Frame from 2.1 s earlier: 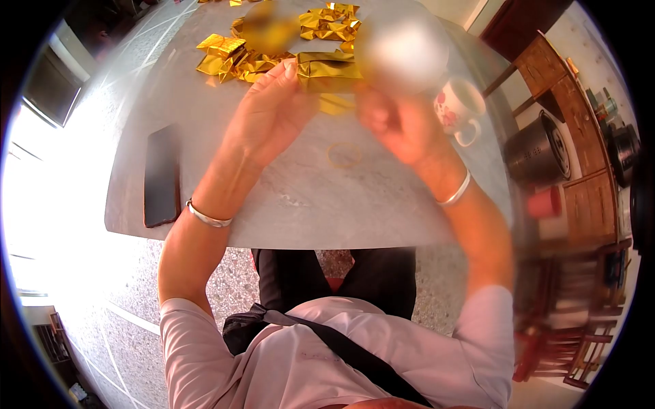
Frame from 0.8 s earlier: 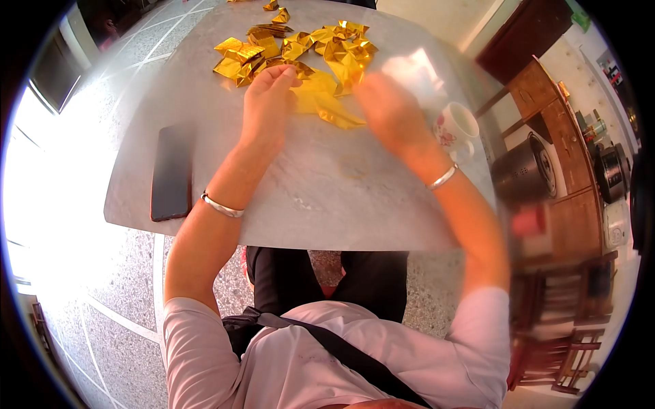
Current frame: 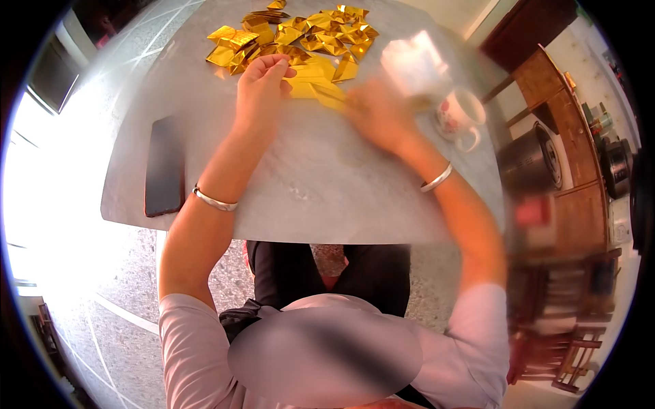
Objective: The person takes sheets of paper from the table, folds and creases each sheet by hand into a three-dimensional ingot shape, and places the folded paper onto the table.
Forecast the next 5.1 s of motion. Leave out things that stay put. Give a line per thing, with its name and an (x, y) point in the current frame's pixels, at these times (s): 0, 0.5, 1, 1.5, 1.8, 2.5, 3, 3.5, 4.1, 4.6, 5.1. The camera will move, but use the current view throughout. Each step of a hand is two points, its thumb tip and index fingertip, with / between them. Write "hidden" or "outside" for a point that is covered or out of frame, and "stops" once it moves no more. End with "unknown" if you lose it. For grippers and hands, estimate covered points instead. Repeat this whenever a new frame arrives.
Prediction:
gold foil paper: (330, 96) (340, 99) (351, 98) (351, 101) (350, 102) (353, 110) (357, 112) (359, 108) (355, 101) (369, 94) (363, 76)
left hand: (283, 61)/(287, 60) (315, 88)/(313, 84) (328, 94)/(330, 89) (329, 98)/(326, 94) (324, 96)/(324, 96) (333, 107)/(331, 105) (336, 110)/(336, 106) (339, 108)/(338, 105) (333, 95)/(331, 94) (327, 82)/(331, 80) (292, 64)/(313, 62)
right hand: (348, 113)/(356, 107) (354, 107)/(362, 93) (361, 98)/(358, 88) (363, 97)/(360, 89) (368, 105)/(369, 96) (369, 114)/(369, 105) (370, 113)/(366, 100) (366, 115)/(360, 99) (373, 107)/(361, 90) (403, 84)/(397, 84) (423, 69)/(409, 73)

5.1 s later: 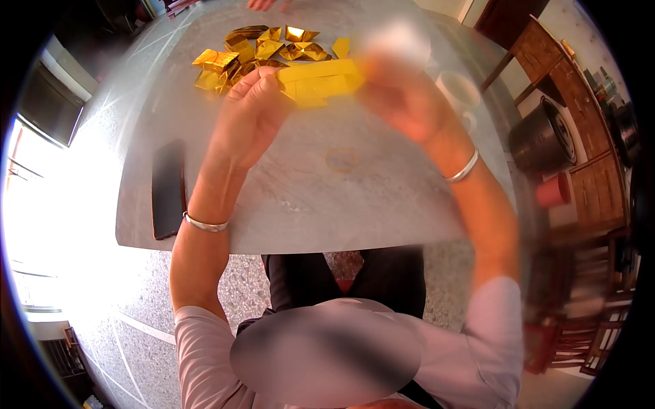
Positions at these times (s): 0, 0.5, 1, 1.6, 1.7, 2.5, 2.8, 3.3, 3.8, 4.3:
gold foil paper: (319, 80) (316, 74) (316, 73) (312, 75) (312, 75) (296, 66) (312, 30) (308, 18) stops
gold foil paper: hidden hidden hidden hidden hidden hidden hidden (296, 101) (311, 86) (307, 84)
left hand: (256, 81)/(277, 74) (264, 73)/(280, 69) (265, 78)/(287, 72) (280, 75)/(293, 68) (278, 76)/(292, 69) (250, 69)/(265, 66) (245, 74)/(255, 72) (226, 74)/(233, 70) (280, 74)/(285, 61) (297, 86)/(299, 68)
right hand: (383, 58)/(370, 65) (382, 59)/(375, 66) (382, 59)/(367, 67) (377, 59)/(361, 71) (376, 59)/(361, 72) (344, 100)/(345, 97) (321, 38)/(331, 38) (305, 114)/(315, 104) (334, 84)/(337, 92) (313, 101)/(324, 108)

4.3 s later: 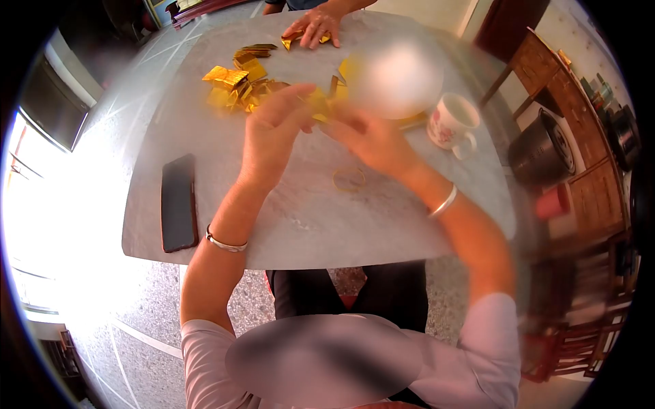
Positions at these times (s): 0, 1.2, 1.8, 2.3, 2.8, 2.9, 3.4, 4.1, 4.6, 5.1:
gold foil paper: (320, 106) (348, 133) (345, 115) (332, 98) (329, 97) (330, 96) (327, 96) (331, 97) (330, 98) (343, 111)
left hand: (312, 108)/(313, 90) (324, 131)/(324, 127) (302, 115)/(309, 110) (288, 97)/(297, 100) (293, 96)/(301, 99) (293, 96)/(300, 100) (290, 93)/(300, 96) (289, 93)/(300, 98) (287, 94)/(295, 101) (280, 108)/(296, 101)
right hand: (327, 124)/(335, 130) (360, 122)/(346, 124) (406, 95)/(387, 102) (393, 81)/(385, 93) (383, 83)/(370, 93) (382, 85)/(371, 93) (381, 86)/(372, 91) (382, 87)/(372, 91) (380, 88)/(372, 94) (398, 91)/(391, 94)

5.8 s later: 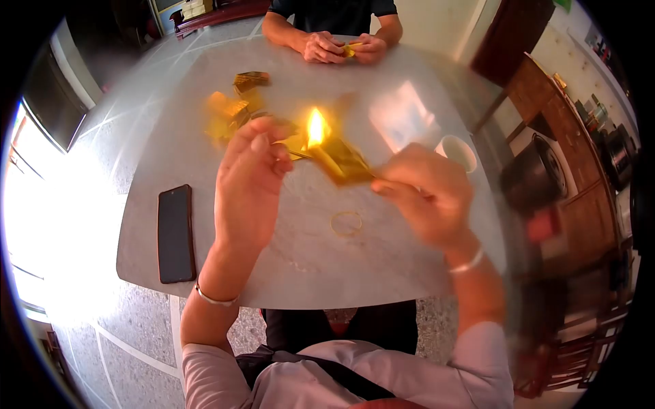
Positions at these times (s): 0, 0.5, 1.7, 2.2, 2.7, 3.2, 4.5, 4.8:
gold foil paper: (336, 158) (331, 75) (305, 79) stops
gold foil paper: hidden hidden (331, 164) (337, 169) (360, 191) (361, 200) (334, 150) (335, 149)
left hand: (261, 134)/(274, 123) (252, 139)/(254, 133) (318, 160)/(325, 144) (324, 170)/(328, 144) (330, 188)/(334, 177) (324, 190)/(324, 188) (291, 147)/(301, 149) (292, 147)/(302, 149)
right hand: (376, 189)/(380, 179) (341, 111)/(344, 107) (341, 171)/(342, 162) (348, 169)/(349, 166) (370, 187)/(364, 189) (379, 178)/(364, 180) (378, 139)/(367, 151) (374, 139)/(363, 151)

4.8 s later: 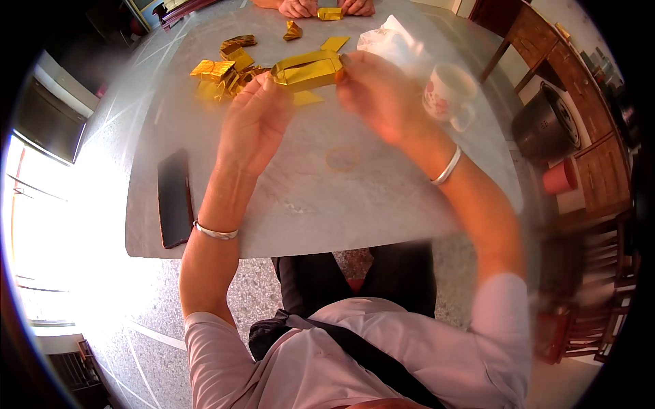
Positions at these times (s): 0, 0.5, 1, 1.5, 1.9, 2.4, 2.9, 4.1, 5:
gold foil paper: (308, 71) (307, 73) (311, 119) (318, 29) (232, 33) stops
gold foil paper: hidden hidden hidden hidden (300, 80) (297, 72) (292, 76) (319, 98) (316, 81)
left hand: (267, 78)/(277, 79) (266, 79)/(280, 73) (249, 106)/(255, 103) (242, 69)/(244, 50) (234, 80)/(239, 69) (255, 76)/(258, 67) (275, 81)/(280, 63) (303, 103)/(314, 89) (269, 93)/(278, 86)
right hand: (350, 56)/(341, 71) (347, 57)/(338, 68) (348, 113)/(335, 98) (342, 44)/(339, 33) (308, 96)/(318, 88) (321, 87)/(328, 88) (327, 83)/(329, 90) (334, 99)/(326, 99) (363, 61)/(346, 68)

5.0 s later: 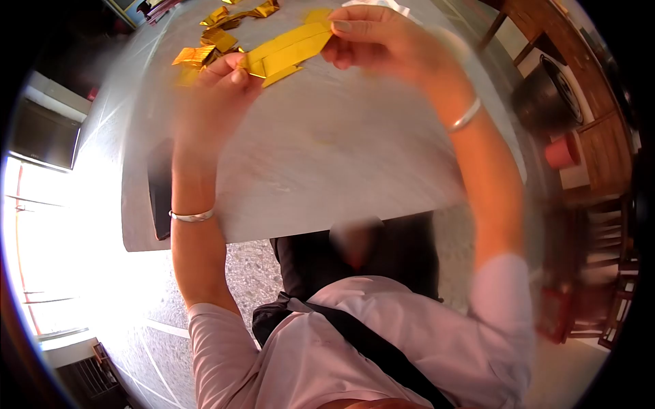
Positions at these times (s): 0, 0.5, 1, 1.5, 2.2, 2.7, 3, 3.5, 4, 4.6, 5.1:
gold foil paper: (289, 51) (271, 45) (267, 49) (267, 48) (264, 51) (245, 75) (203, 180) (262, 28) (270, 5) stops
gold foil paper: hidden hidden hidden hidden hidden hidden (282, 11) hidden hidden (299, 34) (317, 61)
left hand: (240, 70)/(251, 61) (228, 60)/(245, 47) (224, 58)/(241, 53) (226, 57)/(241, 44) (222, 62)/(233, 54) (192, 101)/(207, 87) (157, 204)/(173, 173) (195, 65)/(204, 61) (211, 64)/(220, 58) (256, 59)/(272, 52) (283, 78)/(289, 61)
right hand: (338, 24)/(320, 35) (320, 23)/(310, 35) (312, 30)/(301, 43) (310, 27)/(306, 41) (309, 30)/(300, 40) (315, 49)/(300, 61) (332, 148)/(308, 129) (313, 53)/(314, 50) (374, 78)/(371, 74) (317, 9)/(320, 14) (332, 41)/(330, 24)

